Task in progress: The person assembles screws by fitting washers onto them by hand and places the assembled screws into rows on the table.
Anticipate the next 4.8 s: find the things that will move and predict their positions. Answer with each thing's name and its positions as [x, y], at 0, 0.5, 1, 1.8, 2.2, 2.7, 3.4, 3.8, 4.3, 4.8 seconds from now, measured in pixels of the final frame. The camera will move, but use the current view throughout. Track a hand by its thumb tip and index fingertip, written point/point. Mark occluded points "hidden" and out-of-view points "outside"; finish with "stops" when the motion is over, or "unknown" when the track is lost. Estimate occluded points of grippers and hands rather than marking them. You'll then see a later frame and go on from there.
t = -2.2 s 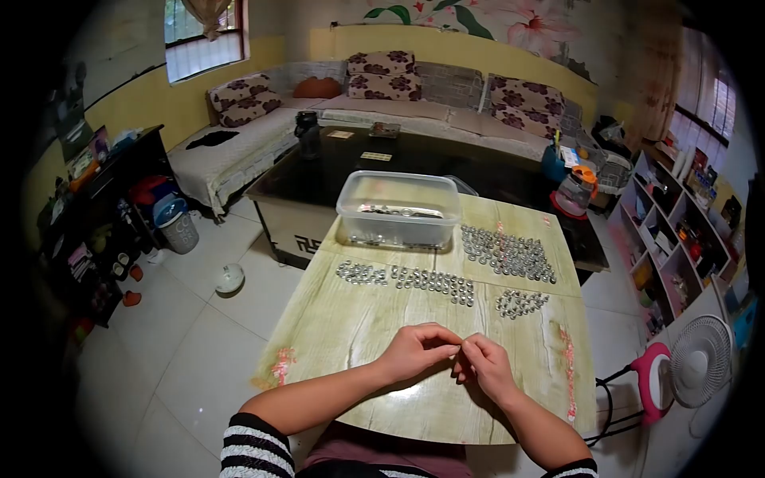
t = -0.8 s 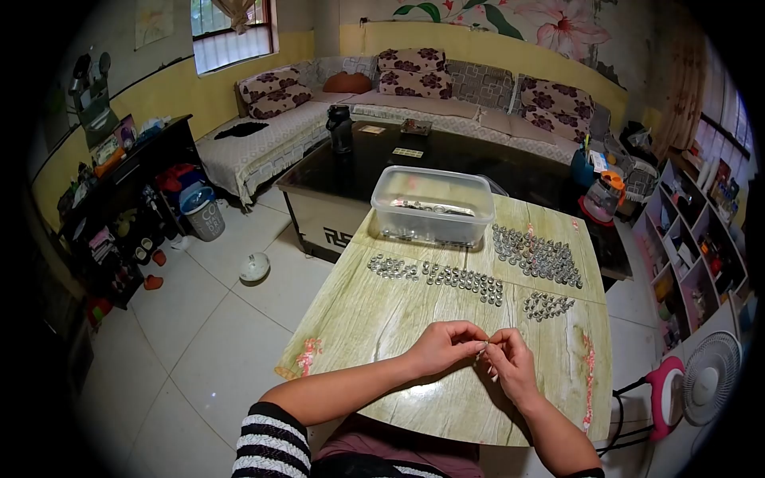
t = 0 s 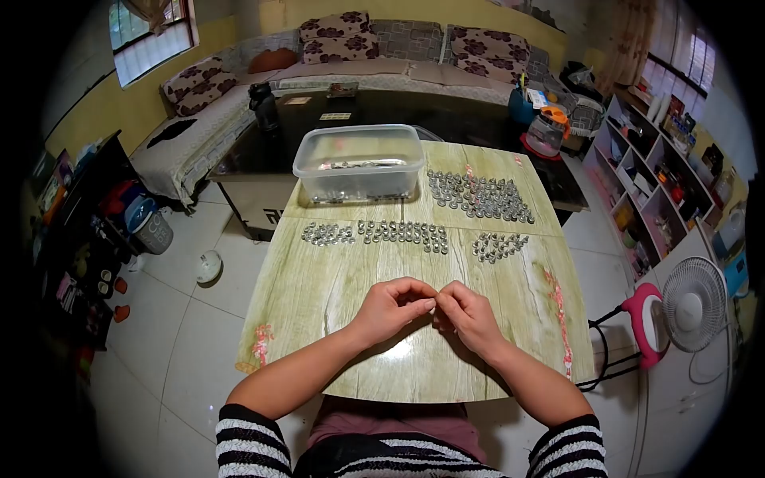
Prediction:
small metal screw with washer: [435, 301] [431, 293] [420, 238] [421, 241] stops
small metal screw: [526, 239] [526, 239] [526, 239] [526, 239] [526, 239] [531, 243] [493, 282] [454, 296] [434, 300] [433, 300]
small metal washer: hidden hidden hidden hidden hidden hidden [352, 242] [415, 283] [430, 300] [429, 300]
left hand: [431, 304]/[435, 296] [425, 296]/[427, 289] [416, 245]/[421, 232] [415, 243]/[420, 234] [397, 275]/[398, 263] [325, 263]/[324, 252] [350, 244]/[348, 236] [411, 288]/[412, 279] [426, 302]/[428, 293] [425, 303]/[427, 296]
right hand: [442, 293]/[438, 306] [447, 291]/[446, 312] [481, 304]/[482, 315] [497, 311]/[496, 319] [538, 252]/[540, 244] [536, 238]/[537, 238] [494, 285]/[497, 281] [455, 299]/[459, 293] [438, 305]/[441, 299] [439, 300]/[439, 299]

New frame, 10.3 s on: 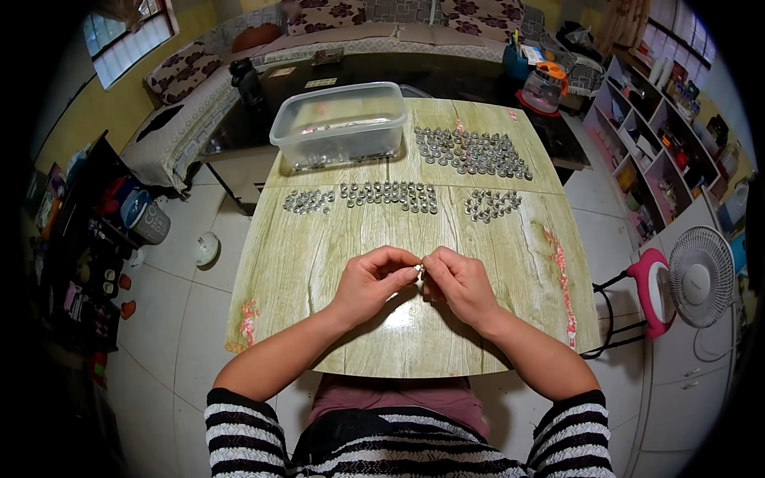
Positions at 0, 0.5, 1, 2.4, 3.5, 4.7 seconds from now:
small metal screw: [421, 269] [419, 267] [418, 267] [415, 278] [397, 205] [396, 206]
small metal washer: [418, 269] [417, 267] [417, 267] [413, 277] [397, 207] [396, 207]
left hand: [414, 271]/[416, 263] [413, 272]/[416, 264] [414, 272]/[418, 264] [410, 280]/[415, 270] [394, 205]/[394, 198] [291, 210]/[289, 201]
right hand: [425, 266]/[429, 268] [424, 266]/[428, 271] [424, 263]/[428, 270] [419, 267]/[422, 293] [474, 272]/[473, 288] [524, 200]/[526, 196]

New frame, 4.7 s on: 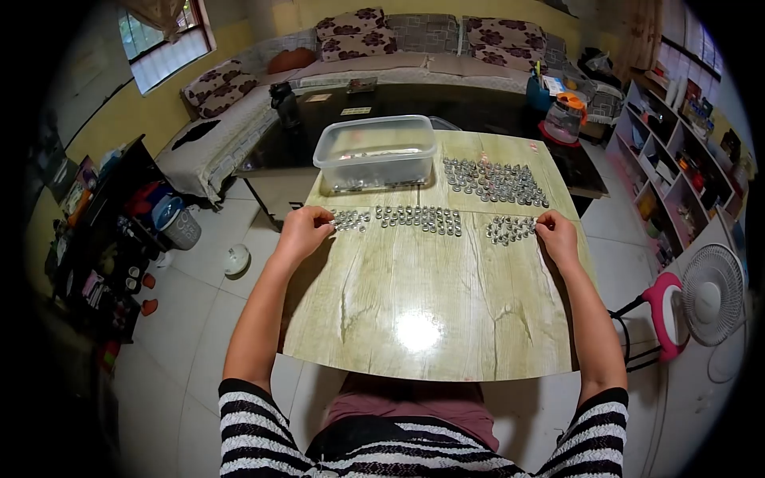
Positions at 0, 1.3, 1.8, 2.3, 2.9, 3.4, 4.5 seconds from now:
small metal screw: [535, 225] [442, 276] stops
small metal washer: [333, 222] [438, 276] stops
left hand: [330, 226]/[329, 218] [434, 278]/[437, 269] stops
right hand: [540, 225]/[542, 222] [449, 278]/[447, 273] [449, 276]/[448, 267] [446, 277]/[446, 271] [446, 276]/[444, 273] [445, 282]/[448, 275] [445, 275]/[445, 278]

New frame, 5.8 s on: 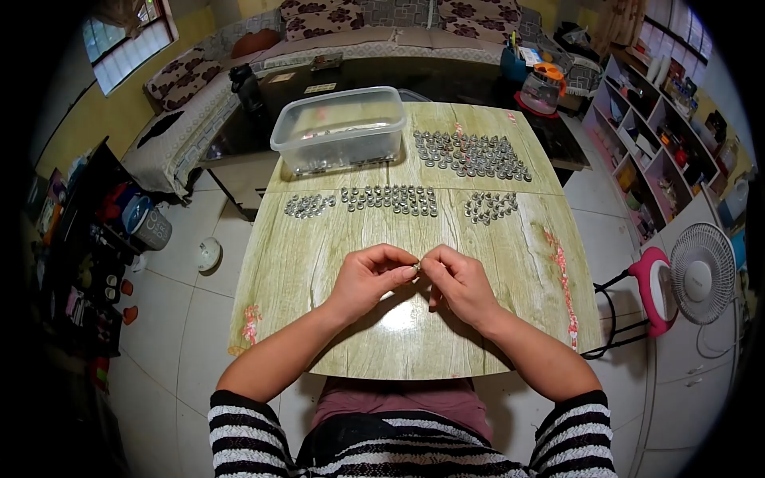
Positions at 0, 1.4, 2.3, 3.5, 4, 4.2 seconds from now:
right hand: [420, 271]/[425, 268] [423, 263]/[423, 276] [423, 264]/[425, 272] [423, 263]/[424, 274] [424, 261]/[425, 279] [428, 257]/[427, 281]

